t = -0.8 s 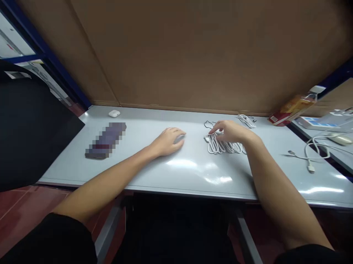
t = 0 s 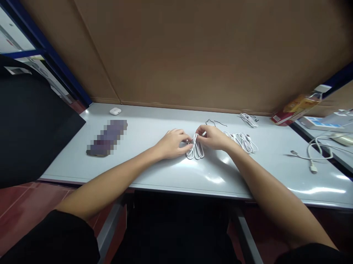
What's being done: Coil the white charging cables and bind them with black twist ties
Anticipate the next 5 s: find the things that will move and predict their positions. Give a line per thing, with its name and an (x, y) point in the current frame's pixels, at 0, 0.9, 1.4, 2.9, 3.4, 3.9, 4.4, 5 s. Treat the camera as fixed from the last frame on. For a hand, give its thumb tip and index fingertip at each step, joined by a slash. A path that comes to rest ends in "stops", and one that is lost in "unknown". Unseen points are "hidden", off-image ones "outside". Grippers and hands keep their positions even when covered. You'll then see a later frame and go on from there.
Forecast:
white charging cable: (195, 148) (189, 145) (190, 147) (191, 138) (187, 136) (180, 131) (185, 134) (190, 143)
left hand: (192, 145)/(193, 144) (186, 141)/(188, 142) (187, 141)/(189, 139) (180, 131)/(184, 123) (187, 142)/(188, 127) (183, 136)/(181, 125) (176, 121)/(175, 114) (192, 138)/(189, 133)
right hand: (197, 137)/(197, 137) (194, 143)/(195, 142) (195, 143)/(200, 142) (199, 143)/(192, 132) (189, 140)/(186, 129) (190, 148)/(192, 143) (203, 123)/(206, 124) (189, 138)/(191, 140)

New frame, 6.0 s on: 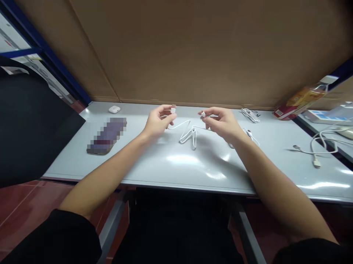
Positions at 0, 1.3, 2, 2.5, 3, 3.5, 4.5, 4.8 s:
white charging cable: (189, 134) (184, 129) (187, 134) (189, 132) (187, 135) (185, 135) (185, 139) (184, 140)
left hand: (177, 116)/(176, 109) (157, 114)/(159, 111) (190, 142)/(192, 135) (185, 130)/(188, 131) (193, 135)/(194, 133) (192, 136)/(190, 130) (194, 146)/(183, 147) (194, 146)/(187, 147)
right hand: (201, 119)/(199, 118) (216, 117)/(216, 117) (187, 129)/(195, 131) (188, 137)/(187, 130) (189, 124)/(200, 135) (189, 124)/(197, 137) (188, 129)/(197, 139) (187, 129)/(196, 140)

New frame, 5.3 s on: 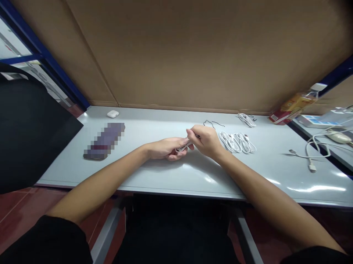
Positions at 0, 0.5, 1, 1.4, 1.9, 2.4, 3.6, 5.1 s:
white charging cable: (184, 146) (185, 129) (185, 130) (182, 132) (184, 129) (187, 131) (178, 140) (188, 129)
black twist tie: (207, 122) (207, 124) (202, 121) (179, 131) (181, 132) (182, 135) hidden (187, 130)
left hand: (191, 137)/(190, 152) (187, 133)/(177, 142) (183, 133)/(174, 142) (178, 132)/(176, 143) (183, 125)/(177, 138) (186, 127)/(179, 139) (185, 129)/(185, 122) (186, 133)/(181, 144)
right hand: (188, 131)/(196, 142) (205, 124)/(205, 127) (206, 122)/(206, 126) (182, 134)/(184, 140) (182, 135)/(185, 127) (181, 138)/(180, 137) (182, 140)/(182, 147) (188, 134)/(189, 138)

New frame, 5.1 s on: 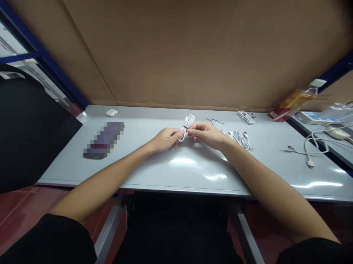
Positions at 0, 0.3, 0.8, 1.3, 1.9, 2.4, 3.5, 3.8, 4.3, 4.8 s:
white charging cable: (186, 127) (184, 130) (182, 135) (184, 134) (185, 133) (181, 125) (181, 122) (186, 119) stops
white charging cable: (230, 136) (230, 136) (230, 136) (230, 136) (230, 136) (230, 136) (209, 140) (197, 144) (198, 147) (198, 141)
black twist tie: (185, 128) (184, 129) (183, 133) (188, 131) (188, 131) (185, 126) (185, 122) (191, 121) stops
left hand: (184, 131)/(180, 142) (183, 131)/(178, 145) (183, 138)/(172, 144) (187, 146)/(183, 142) (186, 144)/(184, 140) (181, 135)/(182, 130) (179, 132)/(178, 129) (189, 142)/(191, 139) (190, 144)/(190, 146) (186, 133)/(186, 132)
right hand: (187, 132)/(188, 135) (188, 132)/(186, 136) (185, 135)/(182, 138) (185, 136)/(184, 140) (188, 135)/(184, 138) (231, 136)/(220, 128) (217, 141)/(207, 134) (202, 141)/(196, 139) (199, 146)/(195, 141) (204, 137)/(199, 128)

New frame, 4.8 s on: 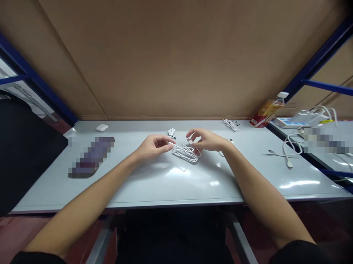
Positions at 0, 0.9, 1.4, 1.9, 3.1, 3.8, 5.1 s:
white charging cable: (185, 153) (179, 158) (179, 158) (180, 157) (173, 158) (176, 152) (173, 152)
left hand: (174, 145)/(175, 144) (180, 153)/(178, 151) (178, 151)/(180, 152) (177, 149)/(180, 148) (174, 154)/(172, 150) (175, 154)/(180, 156) (179, 153)/(176, 147)
right hand: (192, 147)/(187, 139) (180, 155)/(179, 148) (181, 155)/(181, 153) (183, 153)/(183, 151) (184, 159)/(185, 153) (175, 155)/(179, 147) (171, 143)/(178, 156)

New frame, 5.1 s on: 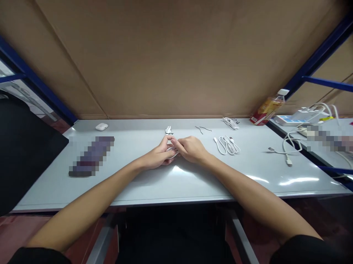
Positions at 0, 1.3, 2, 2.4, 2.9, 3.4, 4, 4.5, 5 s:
white charging cable: (173, 150) (177, 143) (171, 133) (172, 132) (172, 133) (173, 132) (174, 138) stops
black twist tie: (199, 129) (199, 129) (176, 134) (173, 135) (171, 136) (170, 137) hidden hidden (170, 141)
left hand: (178, 151)/(176, 145) (173, 146)/(169, 152) (174, 137)/(171, 135) (174, 135)/(172, 144) (175, 136)/(173, 144) (170, 135)/(171, 143) (167, 142)/(172, 132) (168, 144)/(175, 137) (171, 143)/(178, 135)
right hand: (171, 141)/(178, 154) (203, 132)/(203, 132) (175, 135)/(178, 138) (173, 141)/(173, 141) (170, 145)/(170, 150) (172, 143)/(175, 147) (167, 140)/(171, 146) (168, 143)/(172, 147) (170, 144)/(172, 148)

